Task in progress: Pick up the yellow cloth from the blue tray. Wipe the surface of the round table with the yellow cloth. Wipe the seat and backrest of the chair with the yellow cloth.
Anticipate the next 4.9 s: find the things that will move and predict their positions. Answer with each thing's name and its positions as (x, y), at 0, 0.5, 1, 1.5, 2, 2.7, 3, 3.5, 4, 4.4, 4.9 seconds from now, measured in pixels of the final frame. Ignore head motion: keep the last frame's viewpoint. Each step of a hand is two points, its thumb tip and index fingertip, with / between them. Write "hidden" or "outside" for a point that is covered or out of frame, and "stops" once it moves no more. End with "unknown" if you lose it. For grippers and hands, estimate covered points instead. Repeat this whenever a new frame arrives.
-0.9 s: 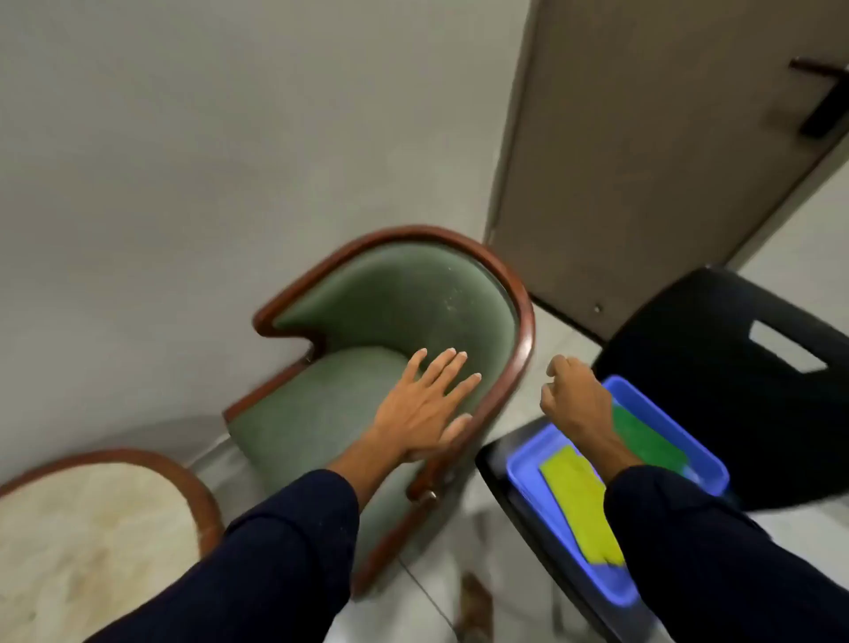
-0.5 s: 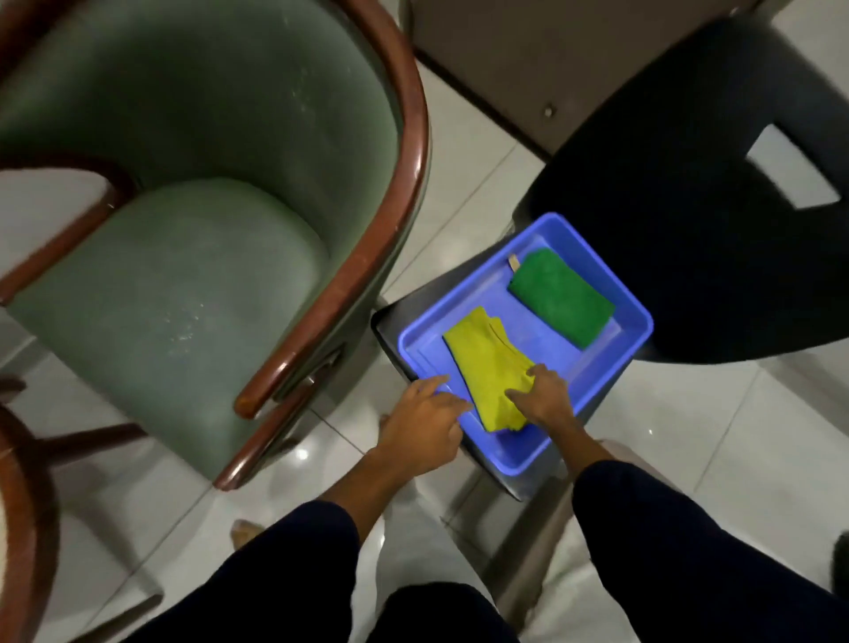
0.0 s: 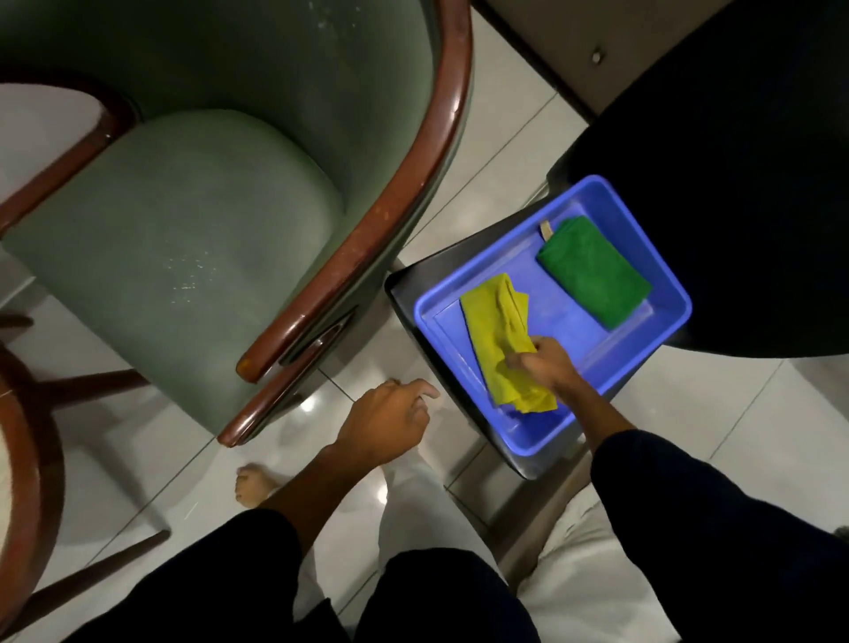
yellow cloth: (504, 342) (269, 487) outside outside outside outside (25, 398) (162, 283) (144, 253) (114, 317) (201, 304)
left hand: (426, 407)/(432, 400) (228, 452)/(239, 431) outside outside outside outside (45, 410)/(32, 393) outside outside outside outside
right hand: (504, 362)/(510, 360) (299, 516)/(275, 488) (10, 424)/(10, 376) outside outside (4, 503)/(26, 488) (61, 358)/(69, 324) (145, 288)/(171, 252) (142, 250)/(152, 217) (118, 359)/(82, 334) (197, 302)/(227, 276)

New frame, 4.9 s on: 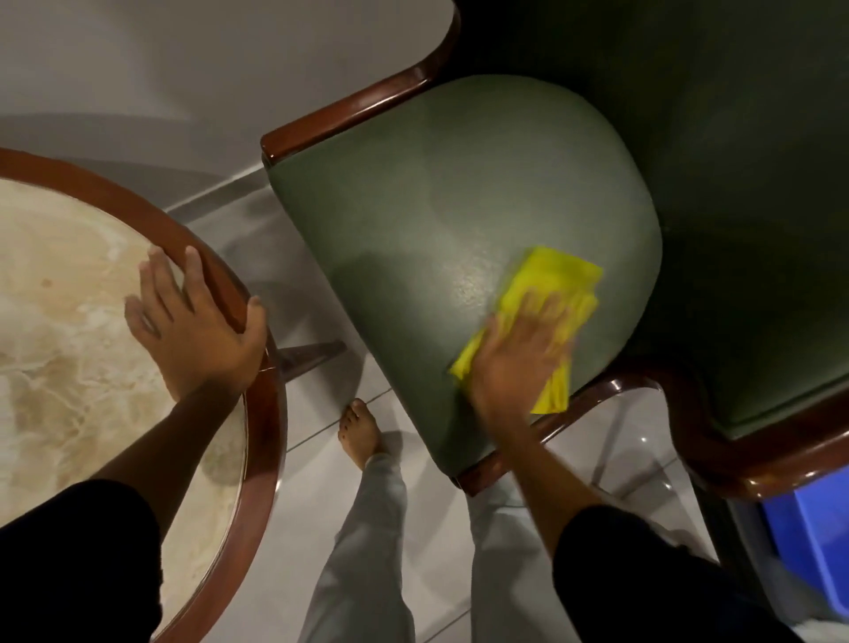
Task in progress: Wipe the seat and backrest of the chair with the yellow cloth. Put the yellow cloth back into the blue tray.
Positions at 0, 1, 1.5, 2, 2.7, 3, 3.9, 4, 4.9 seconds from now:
yellow cloth: (533, 329) (760, 189) outside outside outside (820, 25) (774, 157) (846, 244) outside
left hand: (253, 297)/(186, 255) (747, 149)/(701, 155) outside outside outside outside (644, 81)/(622, 16) (632, 205)/(650, 109) outside
right hand: (499, 317)/(535, 292) (807, 232)/(801, 184) outside outside outside (754, 120)/(785, 26) (797, 261)/(841, 181) outside outside

